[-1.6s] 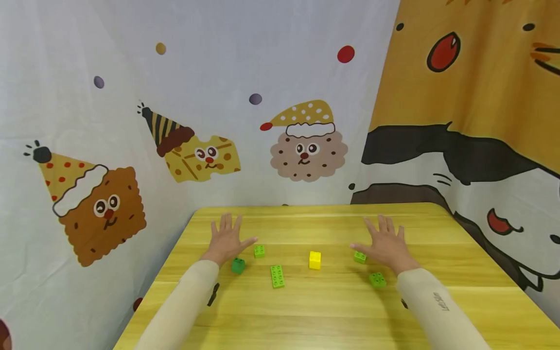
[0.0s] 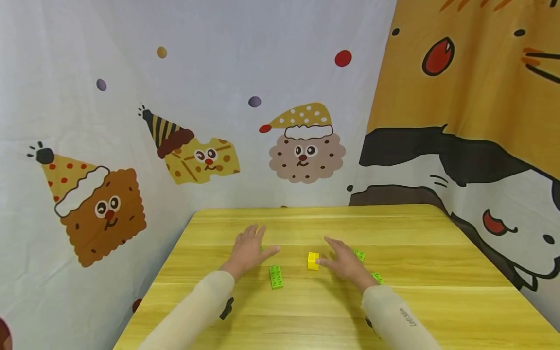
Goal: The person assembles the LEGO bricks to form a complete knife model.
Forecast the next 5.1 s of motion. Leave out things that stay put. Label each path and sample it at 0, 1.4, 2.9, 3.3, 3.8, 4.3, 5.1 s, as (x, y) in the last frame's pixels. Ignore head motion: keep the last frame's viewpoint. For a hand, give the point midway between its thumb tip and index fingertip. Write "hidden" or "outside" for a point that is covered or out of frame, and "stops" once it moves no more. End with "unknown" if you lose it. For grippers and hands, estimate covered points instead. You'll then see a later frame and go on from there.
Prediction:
long lime green 2x4 brick: (277, 277) (277, 277) (278, 275) (279, 271) (285, 257) (290, 249) (305, 255)
left hand: (274, 238) (276, 262) (279, 280) (280, 275) (285, 261) (289, 253) (304, 257)
right hand: (323, 249) (318, 258) (318, 261) (317, 261) (317, 262) (316, 262) (313, 264)

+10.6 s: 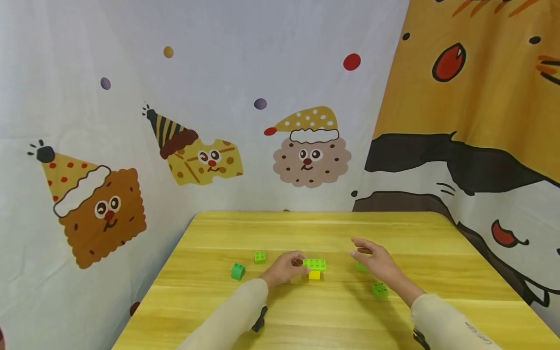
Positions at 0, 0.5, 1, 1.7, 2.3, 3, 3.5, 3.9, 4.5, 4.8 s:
lime green square brick: (380, 290) (380, 290) (380, 290) (379, 289) (379, 290) (376, 282) (363, 264) (352, 256) (335, 251) (323, 252)
right hand: (353, 247) (375, 264) (386, 279) (384, 289) (383, 291) (380, 283) (366, 265) (354, 257) (338, 253) (325, 254)

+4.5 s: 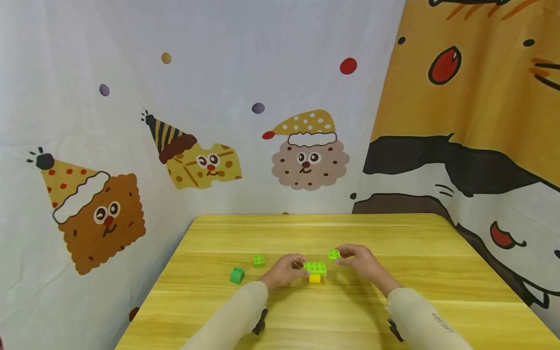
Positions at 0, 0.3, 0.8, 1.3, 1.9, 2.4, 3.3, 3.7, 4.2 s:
lime green square brick: (334, 254) (322, 255) (315, 262) stops
right hand: (337, 256) (324, 257) (316, 265) (317, 266) (316, 266) (317, 267) (329, 256) (365, 247) (374, 262)

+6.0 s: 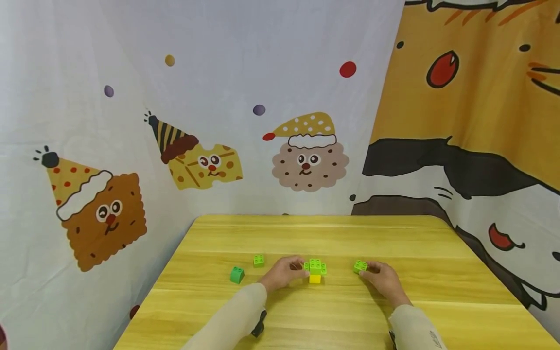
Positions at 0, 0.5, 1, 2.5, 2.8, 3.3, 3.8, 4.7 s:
lime green square brick: (360, 266) (360, 264) (356, 263) (320, 255) (316, 258) stops
right hand: (367, 270) (367, 268) (361, 265) (324, 257) (320, 260) stops

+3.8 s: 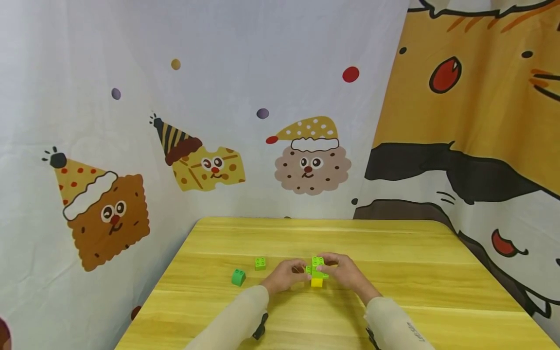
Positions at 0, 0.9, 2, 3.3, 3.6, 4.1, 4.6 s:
left hand: (312, 274) (312, 273) (312, 274) (292, 257) (271, 247) (254, 252) (257, 258)
right hand: (318, 264) (318, 264) (331, 272) (327, 275) stops

